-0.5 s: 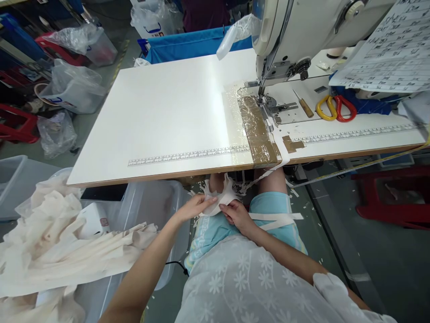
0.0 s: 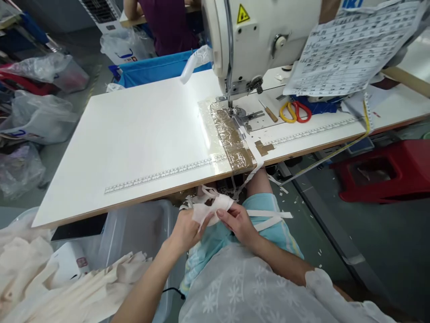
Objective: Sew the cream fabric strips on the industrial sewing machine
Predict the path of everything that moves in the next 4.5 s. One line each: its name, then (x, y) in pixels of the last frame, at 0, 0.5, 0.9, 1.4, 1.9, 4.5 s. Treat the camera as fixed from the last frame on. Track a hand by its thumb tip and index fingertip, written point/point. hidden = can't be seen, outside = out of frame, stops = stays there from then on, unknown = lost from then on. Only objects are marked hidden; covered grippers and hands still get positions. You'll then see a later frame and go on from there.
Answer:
bundle of cream fabric strips: (210, 207) (222, 207) (233, 201) (257, 202) (249, 202) (246, 210)
left hand: (216, 214)/(206, 223) (234, 202)/(229, 219) (248, 199)/(239, 214) (267, 197)/(262, 212) (257, 197)/(251, 211) (229, 214)/(227, 200)
right hand: (218, 210)/(219, 217) (234, 210)/(238, 216) (248, 202)/(254, 206) (275, 198)/(277, 207) (269, 198)/(267, 209) (320, 201)/(303, 204)

